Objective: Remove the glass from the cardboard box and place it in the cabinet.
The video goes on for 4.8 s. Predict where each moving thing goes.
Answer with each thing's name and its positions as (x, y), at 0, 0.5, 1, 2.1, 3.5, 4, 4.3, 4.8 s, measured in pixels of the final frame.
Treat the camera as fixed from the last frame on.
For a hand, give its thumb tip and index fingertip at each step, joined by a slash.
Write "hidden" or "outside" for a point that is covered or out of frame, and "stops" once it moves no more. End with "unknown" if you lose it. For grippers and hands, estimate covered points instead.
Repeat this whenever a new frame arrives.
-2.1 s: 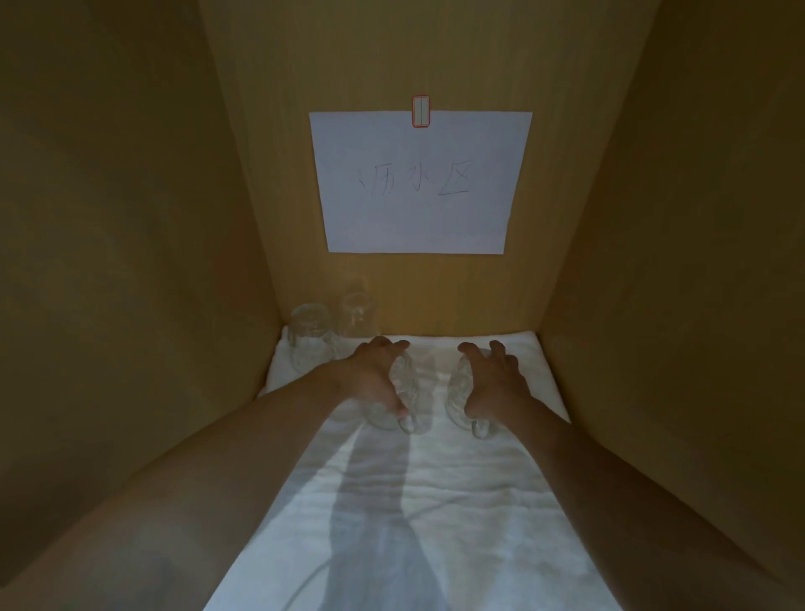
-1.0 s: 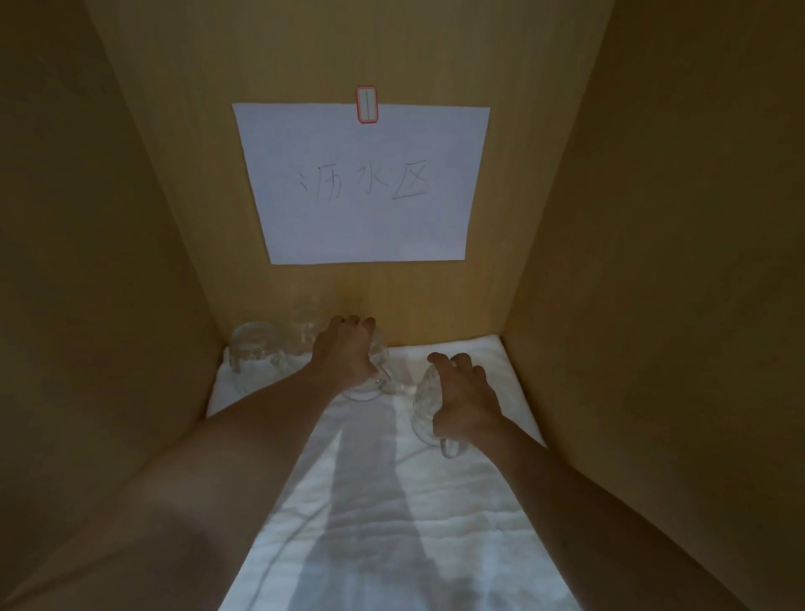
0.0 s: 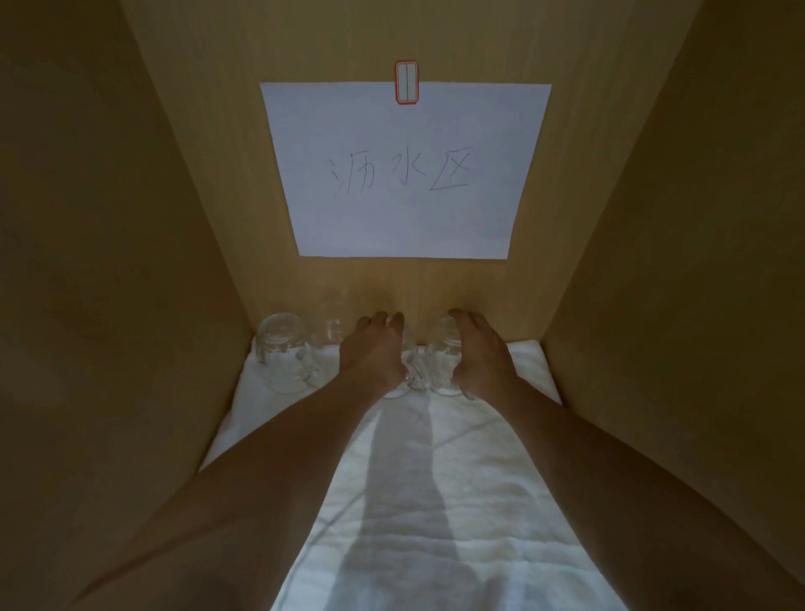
left hand: (403, 366)/(397, 312) (419, 368)/(400, 306) (420, 389)/(405, 325) outside outside outside outside outside
right hand: (461, 375)/(452, 312) (448, 379)/(459, 311) (452, 421)/(481, 342) outside outside outside outside outside

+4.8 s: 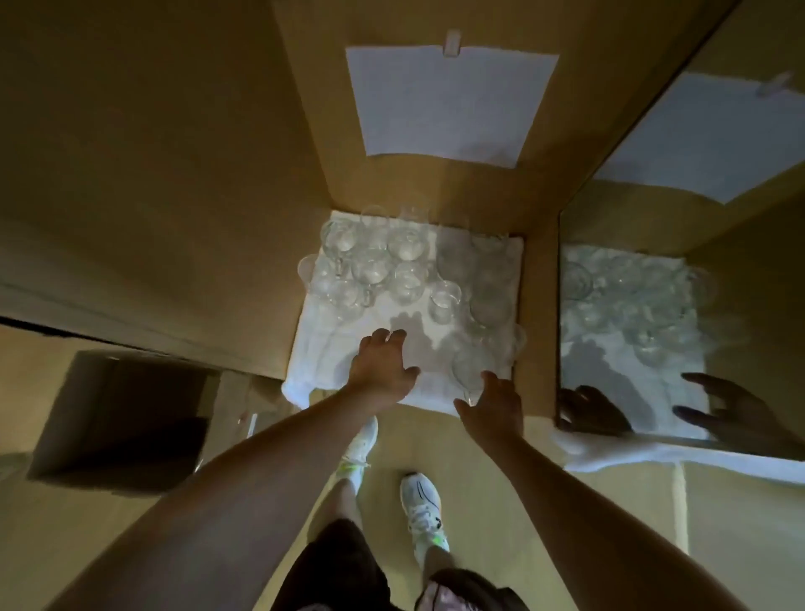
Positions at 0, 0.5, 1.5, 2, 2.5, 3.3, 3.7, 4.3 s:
tall clear drinking glass: (444, 301) (444, 301) (447, 315) (429, 305) (392, 212) outside hidden hidden
dimpled clear glass mug: (473, 372) (473, 372) (469, 373) (456, 362) (473, 259) hidden hidden hidden
left hand: (417, 365)/(400, 326) (434, 341)/(418, 303) (455, 325)/(442, 290) (441, 320)/(420, 282) (417, 235)/(374, 185) unknown
right hand: (456, 399)/(484, 374) (450, 373)/(496, 367) (444, 375)/(497, 369) (427, 371)/(484, 351) (431, 280)/(516, 233) unknown

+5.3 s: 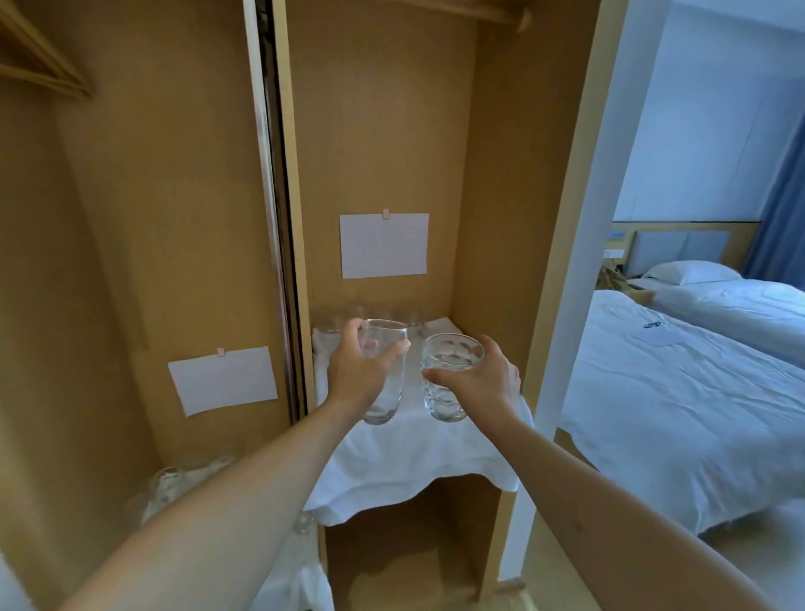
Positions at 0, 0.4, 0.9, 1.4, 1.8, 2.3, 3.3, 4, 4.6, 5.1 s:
tall clear drinking glass: (382, 370) (393, 356) (389, 350) (396, 355) (399, 353) (405, 347) (403, 341) (403, 336) (398, 323) (372, 336)
dimpled clear glass mug: (450, 377) (449, 362) (431, 347) (435, 354) (436, 349) (442, 347) (440, 316) stops
left hand: (408, 338)/(370, 321) (415, 329)/(384, 320) (405, 327)/(381, 320) (411, 335)/(389, 328) (415, 332)/(391, 330) (420, 328)/(398, 324) (415, 322)/(396, 317) (417, 318)/(396, 315) (408, 302)/(387, 306) (370, 334)/(345, 333)
right hand: (421, 365)/(478, 331) (423, 354)/(472, 325) (409, 338)/(450, 315) (416, 349)/(446, 326) (421, 335)/(445, 323) (437, 339)/(439, 332) (429, 319)/(439, 307) (426, 317)/(439, 304) (408, 320)/(401, 340) (384, 314)/(388, 324)

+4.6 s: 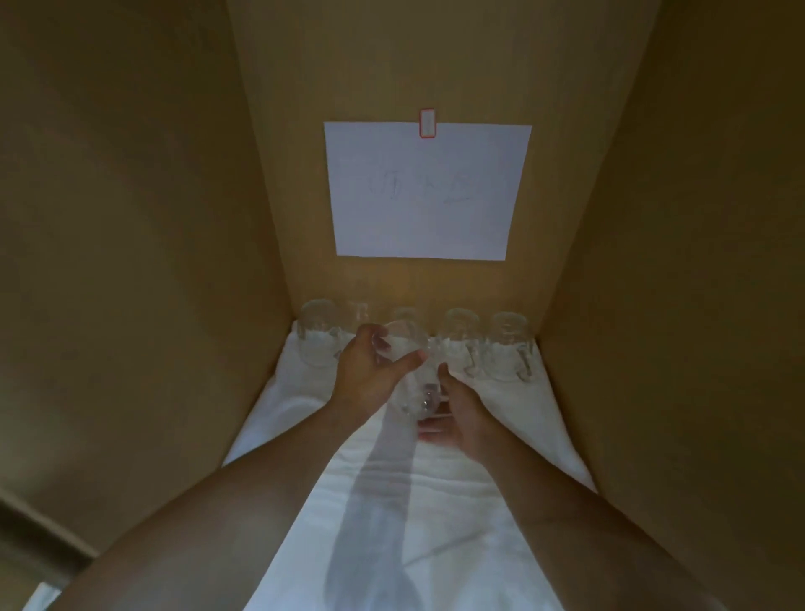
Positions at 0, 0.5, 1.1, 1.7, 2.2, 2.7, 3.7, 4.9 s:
tall clear drinking glass: (409, 372) (371, 369) (315, 347) (310, 350) (311, 362) (311, 362) (311, 362) hidden
left hand: (426, 350)/(391, 335) (345, 389)/(309, 369) (317, 434)/(298, 412) (309, 440)/(303, 414) (331, 450)/(327, 420) (368, 495)/(360, 452) outside outside
right hand: (437, 362)/(418, 392) (388, 347)/(401, 356) (296, 373)/(311, 322) (288, 379)/(292, 314) (345, 402)/(356, 339) (401, 490)/(423, 414) outside/(319, 609) outside

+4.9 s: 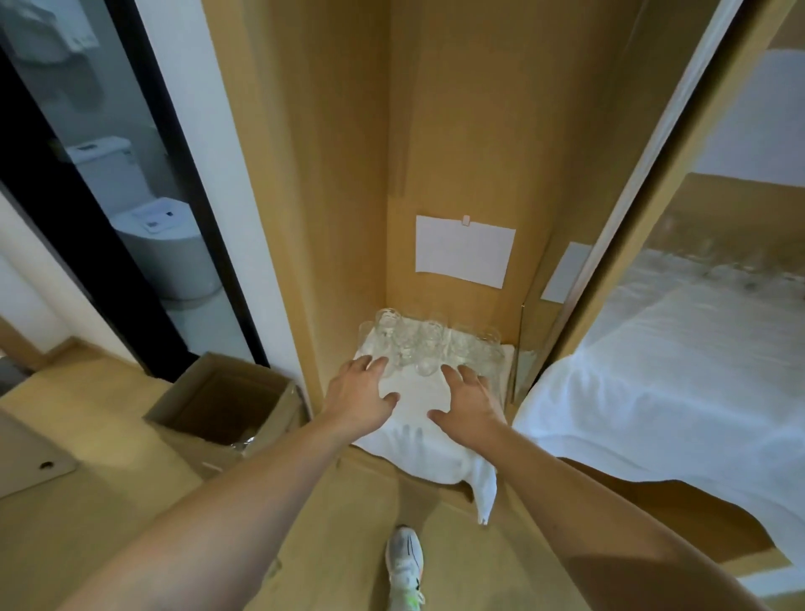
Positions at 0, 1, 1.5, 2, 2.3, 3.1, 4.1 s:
tall clear drinking glass: hidden (488, 404) (488, 404) (488, 404) (486, 405) (471, 422) (469, 420)
dimpled clear glass mug: hidden (483, 372) (483, 372) (483, 372) (483, 372) (483, 372) (467, 366)
left hand: (399, 388)/(382, 353) (413, 344)/(404, 324) (443, 358)/(443, 342) (442, 361)/(443, 343) (441, 368)/(445, 351) (466, 394)/(461, 389) (456, 377)/(450, 386)
right hand: (428, 408)/(444, 362) (426, 362)/(442, 343) (452, 376)/(480, 372) (470, 391)/(501, 385) (469, 401)/(493, 393) (454, 412)/(486, 409) (450, 406)/(479, 411)

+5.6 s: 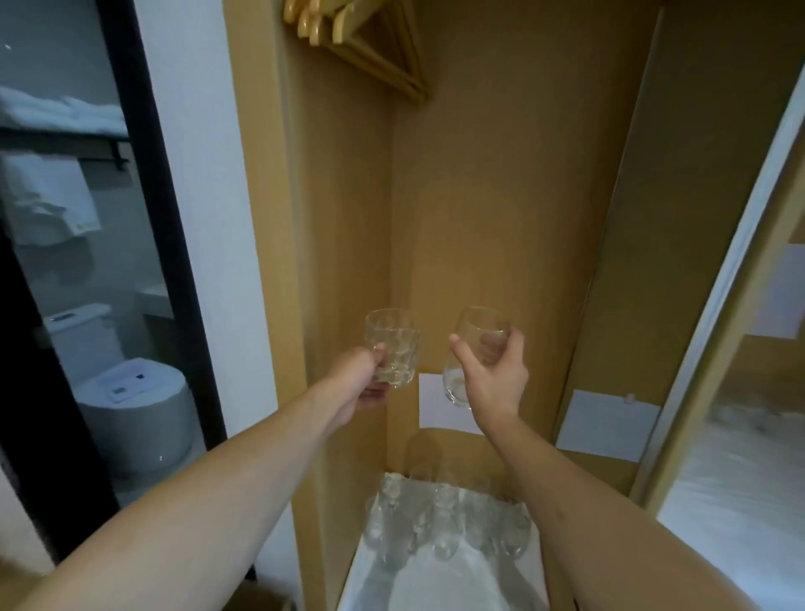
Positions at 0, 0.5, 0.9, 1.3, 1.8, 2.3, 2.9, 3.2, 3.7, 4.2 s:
tall clear drinking glass: (477, 358) (578, 442) outside outside outside outside outside outside outside (802, 455)
dimpled clear glass mug: (391, 346) (451, 378) (621, 452) outside outside (789, 453) (773, 443) (780, 444) (752, 444) (735, 434)
left hand: (383, 348)/(387, 362) (430, 381)/(436, 403) (616, 467)/(610, 498) outside outside (790, 462)/(799, 487) (771, 443)/(782, 466) (773, 440)/(788, 461) (745, 442)/(762, 461) (731, 450)/(738, 459)
right hand: (455, 334)/(496, 325) (549, 398)/(612, 376) outside outside outside outside outside outside (802, 452)/outside (773, 438)/(794, 426)

